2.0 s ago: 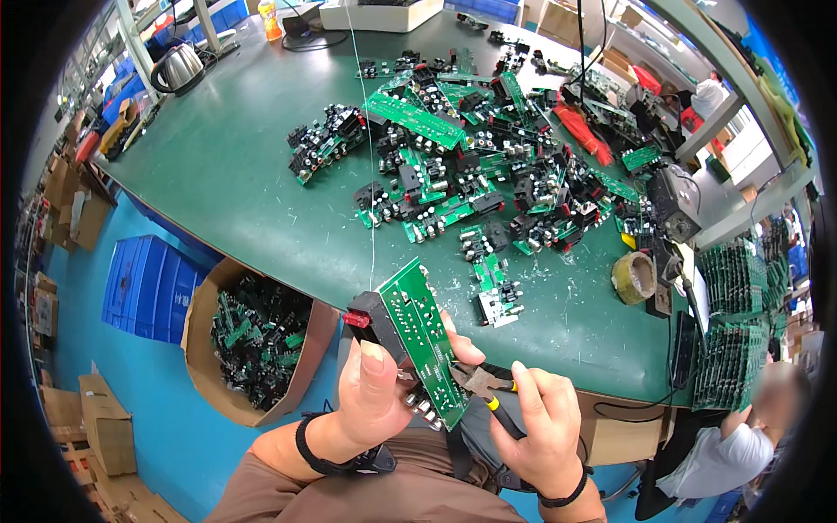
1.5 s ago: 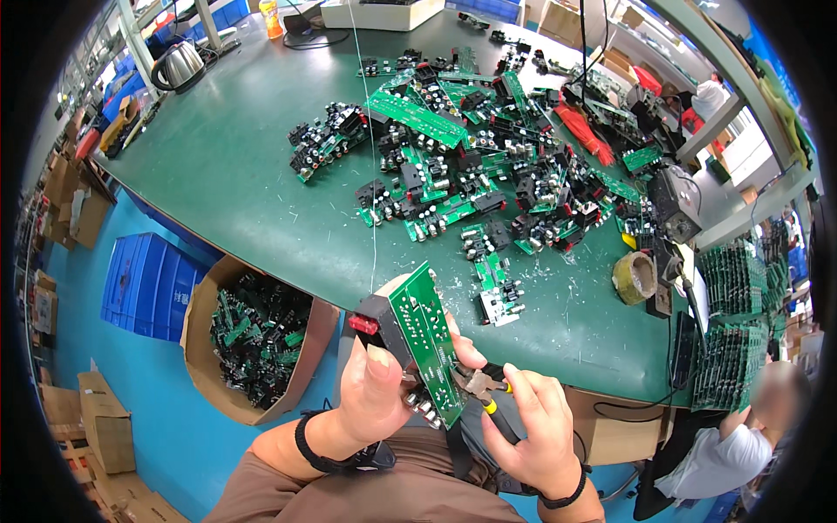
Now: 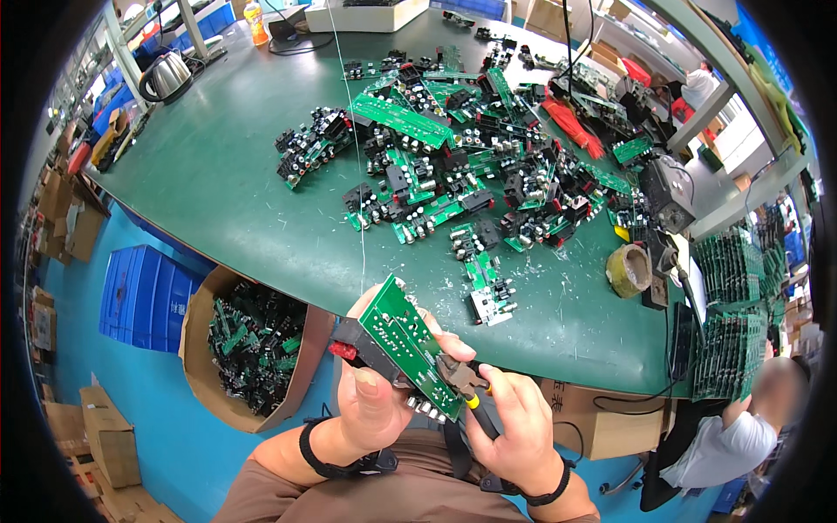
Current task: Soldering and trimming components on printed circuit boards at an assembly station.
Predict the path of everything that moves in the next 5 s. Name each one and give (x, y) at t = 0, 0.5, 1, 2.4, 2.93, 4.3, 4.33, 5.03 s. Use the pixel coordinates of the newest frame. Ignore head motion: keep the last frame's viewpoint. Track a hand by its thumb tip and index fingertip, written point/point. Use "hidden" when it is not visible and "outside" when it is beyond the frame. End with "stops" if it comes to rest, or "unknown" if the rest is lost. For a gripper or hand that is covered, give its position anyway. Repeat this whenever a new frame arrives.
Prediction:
green circuit board with audio jacks: (405, 349) (410, 341) (396, 338) (424, 354) (427, 356) (435, 360) (435, 360) (429, 354)
cutting pliers with black and yellow handles: (476, 391) (473, 381) (498, 392) (489, 408) (489, 409) (491, 415) (491, 415) (564, 325)
left hand: (353, 380)/(394, 287) (353, 363)/(420, 306) (301, 298)/(404, 258) (376, 305)/(441, 309) (401, 320)/(449, 308) (411, 311)/(458, 325) (410, 310)/(458, 325) (368, 281)/(473, 309)
right hand: (472, 409)/(484, 365) (469, 405)/(481, 355) (487, 411)/(511, 363) (496, 420)/(500, 378) (502, 421)/(499, 378) (500, 424)/(496, 381) (499, 424)/(494, 381) (556, 347)/(585, 316)

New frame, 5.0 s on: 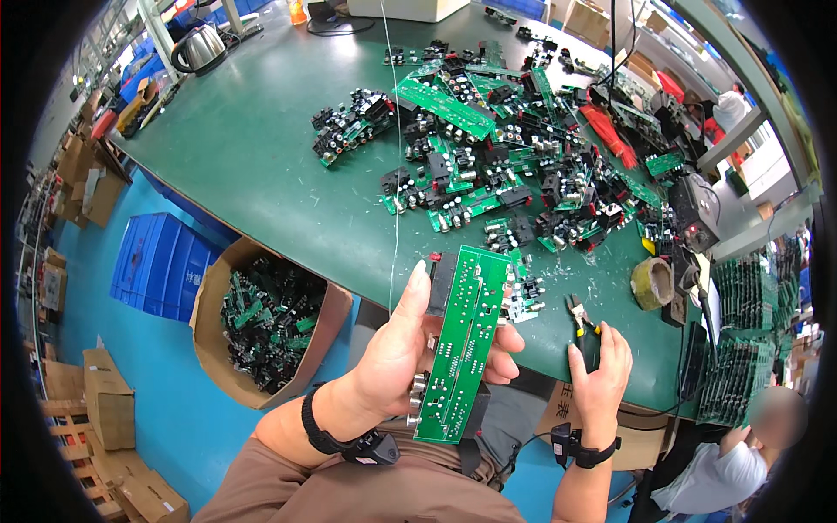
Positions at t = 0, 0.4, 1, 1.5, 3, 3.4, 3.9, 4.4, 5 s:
green circuit board with audio jacks: (462, 344) (477, 361) (479, 429) (557, 325) stops
soldering iron with black handle: (692, 268) (692, 268) (692, 268) (692, 268) (695, 334) (592, 350) stops
thin silver solder wire: (395, 242) (395, 242) (395, 242) (395, 242) (483, 322) (494, 331) stops
left hand: (405, 264)/(508, 303) (442, 269)/(541, 315) (527, 391)/(525, 406) (419, 363)/(421, 337) (475, 329)/(479, 318) (483, 338)/(489, 325) stops
right hand: (575, 352)/(607, 324) (553, 377)/(586, 337) (508, 427)/(518, 373) (565, 354)/(600, 312) (711, 393)/(710, 374) (558, 463)/(585, 434) (546, 447)/(561, 428) unknown

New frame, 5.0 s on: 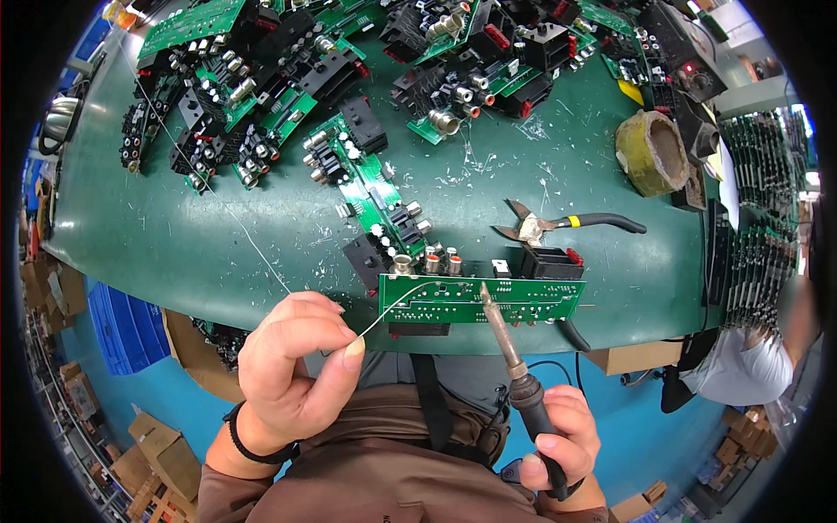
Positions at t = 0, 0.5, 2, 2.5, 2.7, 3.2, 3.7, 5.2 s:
soldering iron with black handle: (523, 387) (516, 390) (518, 392) (518, 391) (517, 391) (514, 392) (529, 397) (596, 265)
right hand: (516, 453)/(531, 438) (513, 456)/(527, 439) (506, 452)/(525, 436) (505, 455)/(526, 435) (505, 456)/(527, 435) (504, 452)/(523, 436) (519, 465)/(552, 438) (676, 314)/(663, 265)

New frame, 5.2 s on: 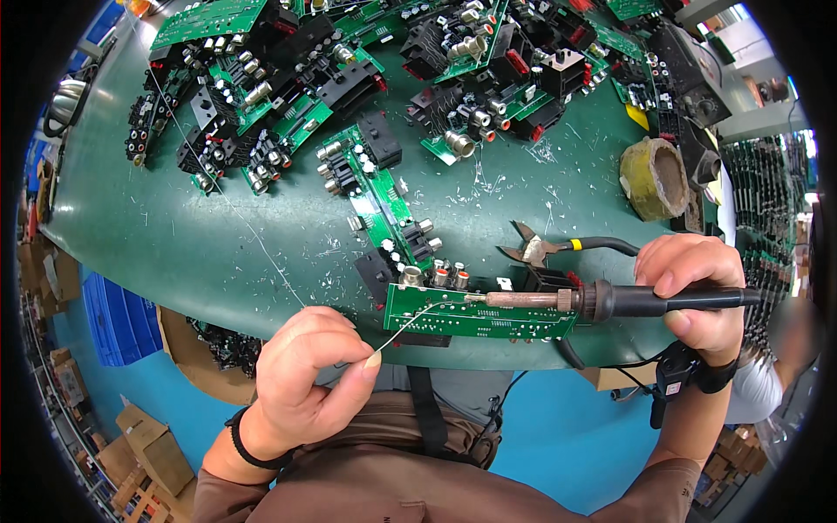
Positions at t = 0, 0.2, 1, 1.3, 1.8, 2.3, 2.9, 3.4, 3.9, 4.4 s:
green circuit board with audio jacks: (481, 311) (481, 311) (481, 311) (481, 311) (481, 311) (481, 311) (493, 395) (404, 476) (385, 446) (380, 452)
soldering iron with black handle: (604, 301) (606, 301) (607, 296) (609, 293) (693, 286) (729, 280) (731, 194) stops
thin silver solder wire: (390, 340) (390, 340) (392, 341) (378, 339) (284, 256) (251, 255) (211, 253) stops
right hand: (669, 337)/(659, 291) (670, 334)/(658, 288) (670, 326)/(656, 280) (672, 327)/(659, 281) (708, 365)/(717, 317) (696, 322)/(715, 298) (739, 245)/(726, 223) (475, 475)/(530, 516) (450, 487)/(496, 448) (477, 505)/(482, 389)

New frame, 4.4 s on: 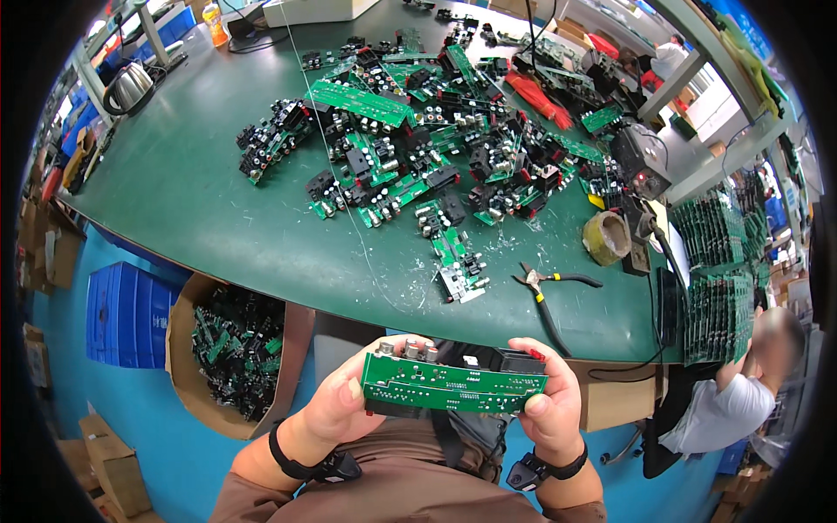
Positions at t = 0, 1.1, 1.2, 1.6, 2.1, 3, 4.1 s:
green circuit board with audio jacks: (454, 382) (403, 364) (399, 364) (391, 368) (374, 352) (378, 388) (370, 371)
cutting pliers with black and yellow handles: (548, 288) (548, 288) (548, 288) (546, 291) (602, 276) (497, 378) (481, 387)
left hand: (348, 389)/(419, 337) (407, 401)/(407, 313) (402, 404)/(404, 311) (398, 407)/(392, 306) (384, 394)/(363, 292) (409, 409)/(367, 371) (404, 392)/(356, 354)
right hand: (524, 407)/(512, 342) (531, 350)/(569, 284) (552, 332)/(587, 271) (561, 327)/(581, 274) (598, 318)/(588, 283) (499, 410)/(507, 356) (475, 425)/(486, 363)

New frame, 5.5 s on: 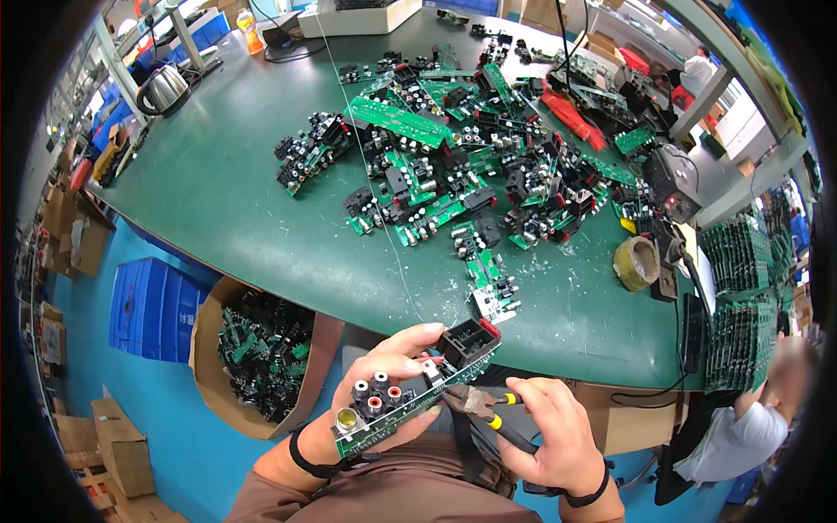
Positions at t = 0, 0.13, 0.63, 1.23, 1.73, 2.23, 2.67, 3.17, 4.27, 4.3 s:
green circuit board with audio jacks: (416, 390) (418, 389) (421, 389) (421, 394) (417, 393) (417, 391) (418, 384) (417, 379) (411, 360) (413, 359)
cutting pliers with black and yellow handles: (501, 411) (504, 408) (511, 407) (512, 411) (509, 410) (507, 408) (505, 408) (502, 405) (634, 368) (655, 366)
left hand: (437, 412)/(417, 365) (437, 410)/(421, 365) (437, 414)/(428, 364) (434, 415)/(438, 366) (433, 419)/(440, 364) (432, 417)/(441, 363) (433, 415)/(441, 360) (434, 411)/(442, 359) (428, 396)/(431, 334) (427, 396)/(429, 332)
right hand: (503, 440)/(511, 383) (510, 435)/(519, 378) (523, 431)/(532, 378) (523, 432)/(528, 381) (518, 431)/(522, 380) (518, 430)/(521, 379) (513, 431)/(515, 384) (509, 427)/(513, 383) (601, 436)/(592, 365) (617, 445)/(611, 366)

